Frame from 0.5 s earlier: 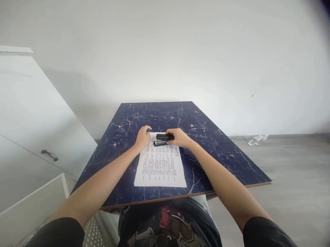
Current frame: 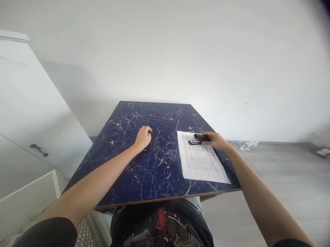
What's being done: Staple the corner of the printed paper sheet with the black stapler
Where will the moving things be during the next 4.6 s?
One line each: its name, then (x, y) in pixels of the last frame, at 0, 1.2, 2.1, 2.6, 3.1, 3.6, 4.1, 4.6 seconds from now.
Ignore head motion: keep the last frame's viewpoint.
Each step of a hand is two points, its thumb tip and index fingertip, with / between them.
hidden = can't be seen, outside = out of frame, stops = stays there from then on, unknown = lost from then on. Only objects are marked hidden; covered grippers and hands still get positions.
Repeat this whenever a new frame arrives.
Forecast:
black stapler: (200, 139) (207, 139) (207, 139) (204, 140) (173, 141) (139, 142) (142, 142) (142, 142)
printed paper sheet: (201, 157) (206, 157) (206, 157) (206, 157) (170, 158) (137, 159) stops
left hand: (147, 134)/(152, 133) (178, 179)/(171, 178) (180, 178)/(171, 177) (179, 177)/(171, 177) (191, 188)/(180, 186) (192, 190)/(182, 188) (187, 185)/(181, 183) (187, 185)/(182, 183)
right hand: (202, 142)/(201, 138) (148, 145)/(150, 147) (173, 139)/(175, 138) (206, 138)/(201, 128) unknown

